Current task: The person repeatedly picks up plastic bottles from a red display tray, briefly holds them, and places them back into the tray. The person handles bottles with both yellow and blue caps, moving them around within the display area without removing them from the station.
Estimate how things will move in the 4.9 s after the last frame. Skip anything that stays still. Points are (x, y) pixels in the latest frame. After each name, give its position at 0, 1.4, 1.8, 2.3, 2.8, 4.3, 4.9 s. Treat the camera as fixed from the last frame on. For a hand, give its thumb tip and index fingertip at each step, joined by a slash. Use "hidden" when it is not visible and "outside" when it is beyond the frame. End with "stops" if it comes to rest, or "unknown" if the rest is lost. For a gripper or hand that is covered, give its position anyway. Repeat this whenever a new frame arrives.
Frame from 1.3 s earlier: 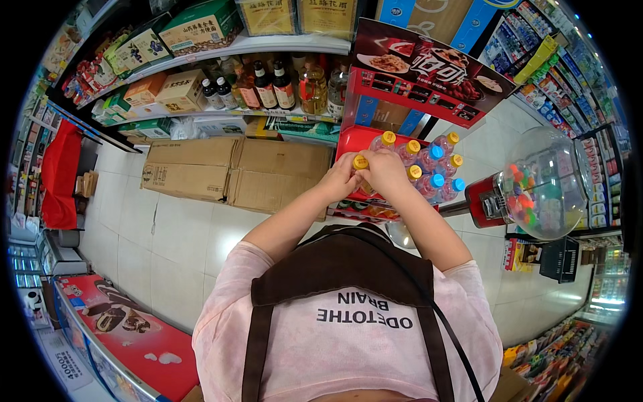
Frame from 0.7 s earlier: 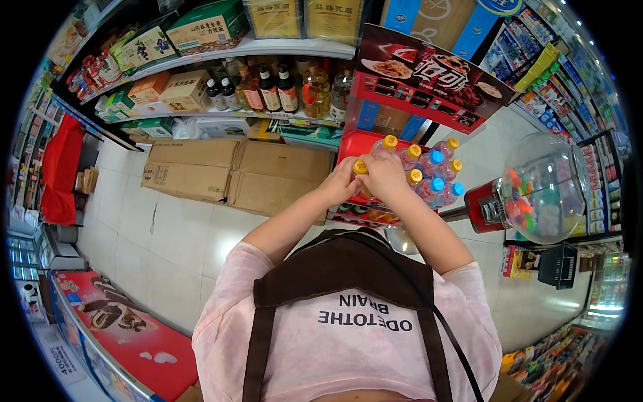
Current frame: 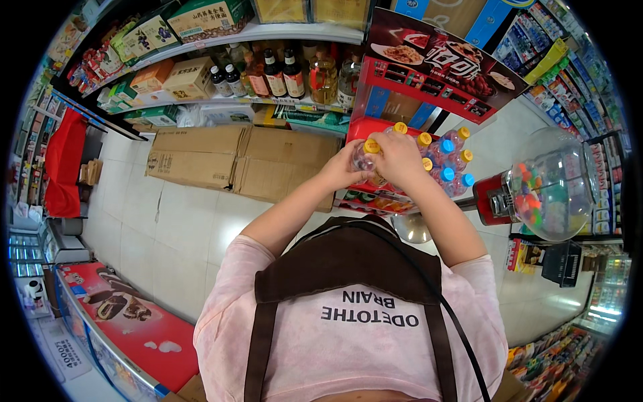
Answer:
pink-label soda water bottle with yellow cap: (367, 159) (367, 176) (365, 173) (365, 160) (365, 153) (366, 162) hidden
left hand: (371, 175)/(365, 142) (355, 173)/(369, 172) (352, 173)/(366, 171) (351, 167)/(360, 159) (353, 158)/(357, 151) (359, 161)/(355, 149) (387, 170)/(391, 147)
right hand: (371, 155)/(375, 140) (377, 123)/(376, 118) (373, 123)/(378, 120) (369, 135)/(376, 113) (368, 148)/(374, 130) (374, 162)/(377, 143) (399, 166)/(401, 150)

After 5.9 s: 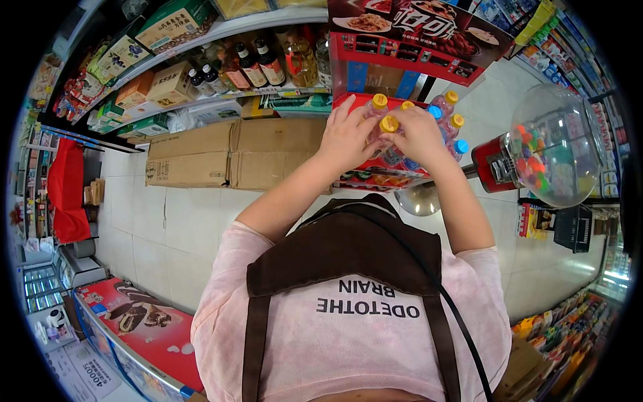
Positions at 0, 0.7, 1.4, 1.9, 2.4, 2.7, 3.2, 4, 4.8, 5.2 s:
yellow-label soda water bottle with yellow cap: (384, 136) (398, 121) (400, 126) (393, 128) (393, 129) (388, 134) (382, 141) (376, 143) stops
left hand: (378, 142)/(378, 117) (392, 158)/(376, 107) (391, 196)/(378, 129) (385, 196)/(372, 134) (384, 182)/(371, 130) (382, 172)/(370, 122) (380, 171)/(368, 127) (377, 174)/(368, 136) (383, 173)/(373, 133) (372, 132)/(371, 103)
right hand: (387, 136)/(391, 118) (413, 90)/(415, 71) (419, 63)/(411, 62) (404, 66)/(405, 64) (400, 93)/(405, 84) (392, 122)/(397, 104) (384, 138)/(392, 119) (379, 143)/(385, 127) (384, 140)/(385, 123) (393, 114)/(396, 93)

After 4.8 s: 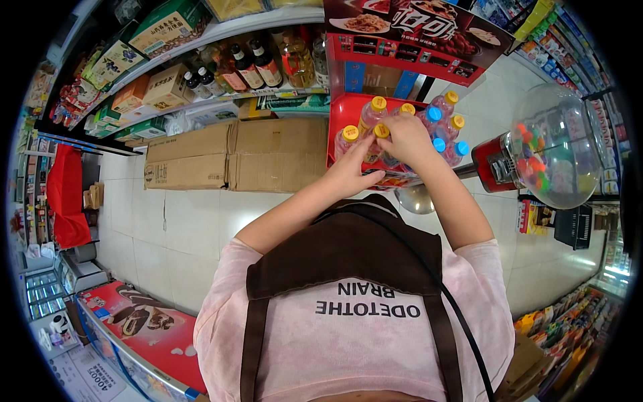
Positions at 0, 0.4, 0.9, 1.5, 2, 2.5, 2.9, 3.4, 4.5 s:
yellow-label soda water bottle with yellow cap: (373, 114) (373, 114) (374, 113) (374, 107) (385, 70) (389, 105) (385, 133) (382, 146) (390, 77)
left hand: (382, 176)/(372, 136) (371, 136)/(369, 105) (376, 128)/(367, 109) (378, 122)/(367, 93) (377, 113)/(360, 67) (390, 162)/(386, 117) (386, 182)/(383, 139) (385, 184)/(384, 150) (380, 118)/(369, 79)
right hand: (383, 142)/(384, 125) (392, 116)/(395, 95) (378, 116)/(386, 103) (377, 103)/(383, 88) (397, 59)/(407, 35) (407, 58)/(402, 40) (401, 62)/(389, 63) (394, 73)/(383, 78) (394, 46)/(399, 32)

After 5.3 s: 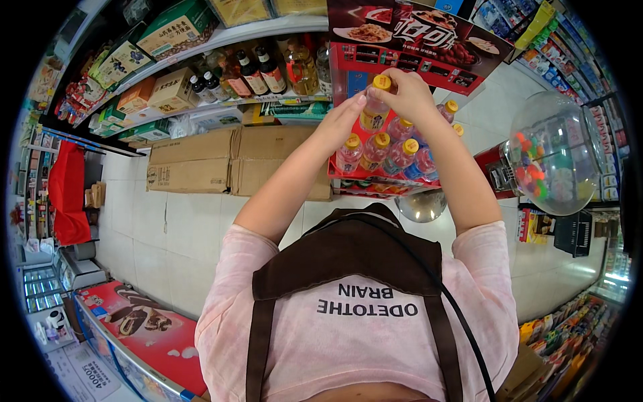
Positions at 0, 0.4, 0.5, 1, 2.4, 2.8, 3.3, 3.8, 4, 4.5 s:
yellow-label soda water bottle with yellow cap: (376, 105) (372, 114) (371, 116) (371, 120) stops
teal-label soda water bottle with yellow cap: (402, 156) (402, 156) (402, 156) (402, 156) (402, 156) (402, 156) (406, 154) (406, 156) (408, 157) (431, 143)
left hand: (361, 96)/(367, 94) (361, 102)/(367, 109) (362, 103)/(368, 112) (361, 105)/(366, 114) (363, 130)/(368, 120) (402, 165)/(406, 140) (389, 157)/(393, 137) (391, 162)/(395, 139) (393, 161)/(400, 137) (414, 168)/(411, 122)
right hand: (373, 92)/(384, 78) (369, 108)/(380, 95) (369, 110)/(380, 98) (370, 118)/(380, 106) (412, 132)/(420, 120) (407, 156)/(410, 142) (402, 157)/(405, 142) (404, 159)/(406, 143) (406, 161)/(409, 143) (433, 137)/(442, 115)

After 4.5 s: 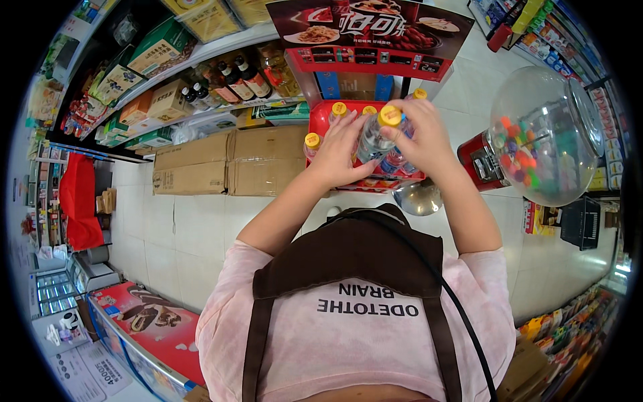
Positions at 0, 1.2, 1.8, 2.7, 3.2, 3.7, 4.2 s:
teal-label soda water bottle with yellow cap: (378, 137) (388, 137) (384, 144) (374, 148) (371, 154) stops
left hand: (375, 162)/(367, 116) (384, 203)/(376, 163) (378, 205)/(374, 167) (372, 190)/(358, 150) (372, 189)/(358, 153) (372, 189)/(360, 153) (363, 162)/(368, 145)
right hand: (384, 130)/(393, 106) (394, 78)/(393, 77) (383, 98)/(386, 92) (375, 143)/(382, 127) (371, 151)/(376, 136) (371, 153)/(374, 138) (375, 129)/(383, 115)

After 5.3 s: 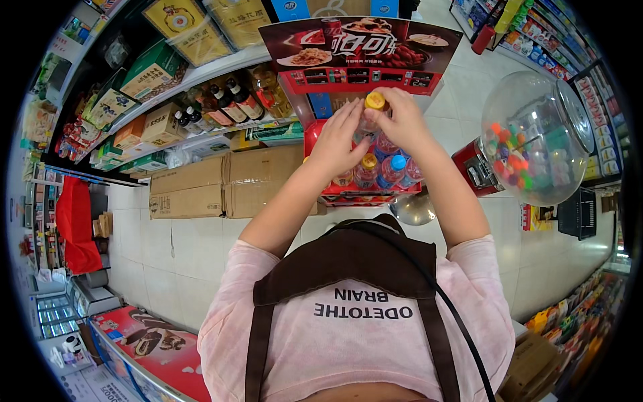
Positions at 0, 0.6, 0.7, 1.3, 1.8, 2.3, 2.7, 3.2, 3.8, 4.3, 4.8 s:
teal-label soda water bottle with yellow cap: (371, 119) (389, 121) (388, 128) (379, 157) (380, 156) (382, 126) (372, 107) (364, 122) (364, 134) stops
left hand: (366, 139)/(362, 101) (389, 182)/(379, 137) (389, 191)/(377, 148) (382, 212)/(371, 173) (381, 212)/(369, 170) (365, 158)/(363, 121) (351, 126)/(354, 102) (346, 116)/(356, 111) (354, 122)/(360, 120) (352, 121)/(360, 126) (366, 161)/(370, 143)
right hand: (370, 111)/(376, 94) (396, 66)/(393, 64) (394, 69)/(391, 70) (385, 86)/(380, 93) (378, 90)/(380, 96) (381, 86)/(389, 81) (365, 88)/(377, 67) (360, 110)/(368, 97) (363, 130)/(367, 119) (364, 138)/(364, 125) (392, 147)/(395, 132)

